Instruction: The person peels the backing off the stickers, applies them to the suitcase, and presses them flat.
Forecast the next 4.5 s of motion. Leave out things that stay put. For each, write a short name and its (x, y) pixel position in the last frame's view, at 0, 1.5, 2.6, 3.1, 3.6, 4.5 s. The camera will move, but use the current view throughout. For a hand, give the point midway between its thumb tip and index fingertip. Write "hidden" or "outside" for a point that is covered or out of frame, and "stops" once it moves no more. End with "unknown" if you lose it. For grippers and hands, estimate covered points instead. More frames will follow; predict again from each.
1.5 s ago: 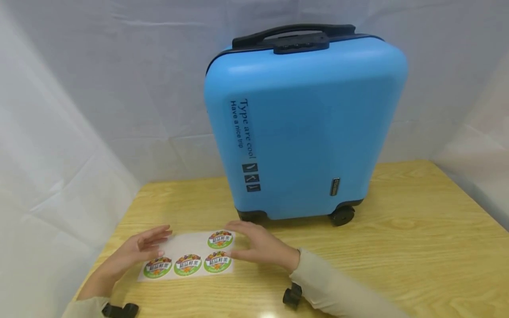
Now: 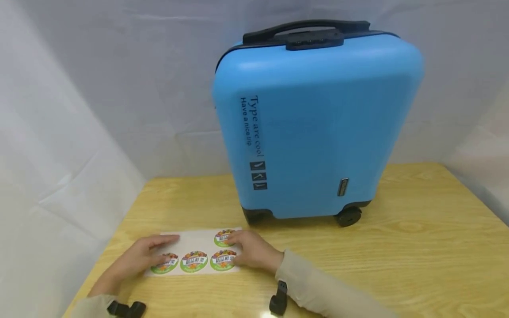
white sticker backing sheet: (195, 252) (277, 265) (299, 268) stops
oval colorful fruit sticker: (227, 238) (306, 251) (327, 253) stops
left hand: (172, 245) (246, 258) (267, 260) (267, 256) (277, 248) (308, 241)
right hand: (222, 250) (306, 263) (326, 265) (326, 257) (330, 243) (328, 243)

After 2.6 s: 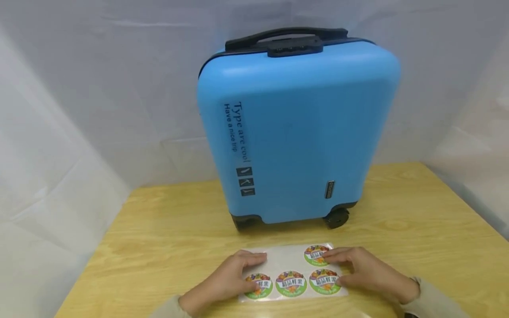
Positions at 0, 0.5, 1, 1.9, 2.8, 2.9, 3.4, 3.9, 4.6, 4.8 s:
left hand: (259, 267) (258, 263) (268, 253) (299, 245) (312, 248) (312, 247) (310, 243) (311, 242) stops
right hand: (317, 268) (317, 260) (321, 246) (318, 245) (320, 243) (319, 242) stops

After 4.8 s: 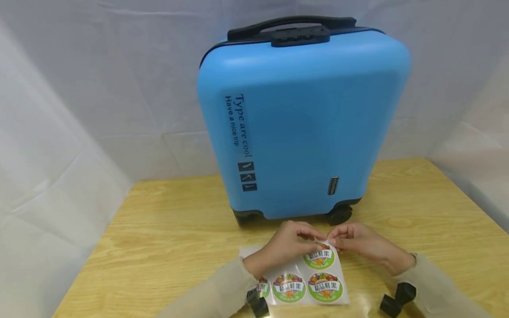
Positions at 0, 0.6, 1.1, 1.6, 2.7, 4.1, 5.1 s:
white sticker backing sheet: (289, 275) (291, 276) (297, 279) (299, 281) (298, 281) (298, 282) (294, 279)

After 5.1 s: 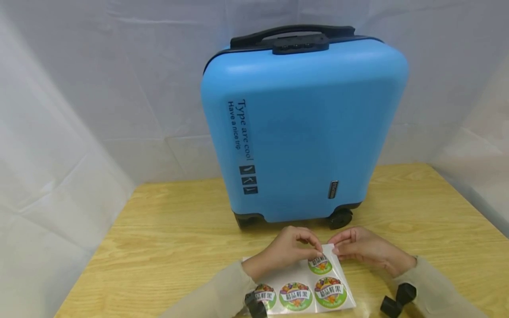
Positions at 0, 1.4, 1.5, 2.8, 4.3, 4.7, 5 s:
white sticker backing sheet: (293, 281) (288, 275) (287, 276) (283, 274) stops
oval colorful fruit sticker: (320, 262) (310, 254) (309, 253) (295, 241) (296, 248) (297, 242) (299, 236)
left hand: (314, 249) (297, 239) (296, 238) (285, 228) (290, 232) (289, 227) (286, 222)
right hand: (322, 245) (320, 244) (320, 244) (318, 239) (299, 236) (302, 232) (306, 227)

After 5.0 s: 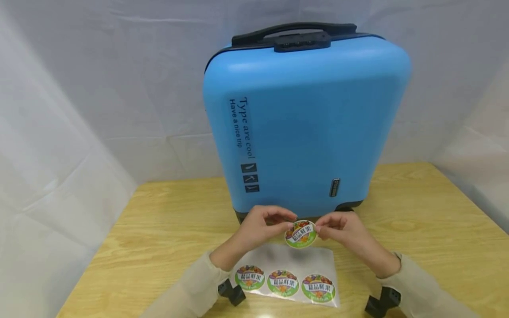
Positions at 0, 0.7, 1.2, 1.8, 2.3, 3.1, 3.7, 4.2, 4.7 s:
oval colorful fruit sticker: (301, 234) (301, 226) (301, 224) (299, 224) (299, 222) (292, 211) (290, 200) (283, 188) (280, 177)
left hand: (287, 220) (277, 217) (278, 223) (279, 227) (279, 225) (271, 213) (266, 201) (259, 190) (257, 181)
right hand: (307, 226) (309, 222) (309, 222) (307, 220) (308, 220) (301, 211) (299, 201) (294, 191) (291, 181)

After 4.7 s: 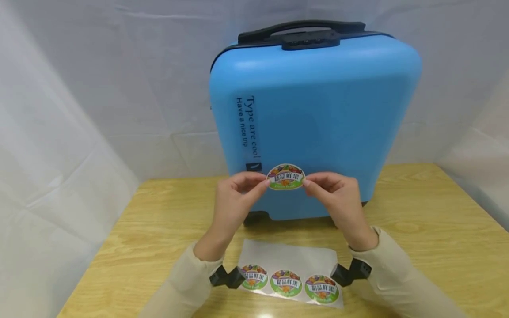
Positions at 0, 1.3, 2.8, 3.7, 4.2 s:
oval colorful fruit sticker: (285, 177) (280, 168) (287, 163) stops
left hand: (262, 180) (258, 173) (263, 168) stops
right hand: (296, 181) (289, 174) (296, 167) stops

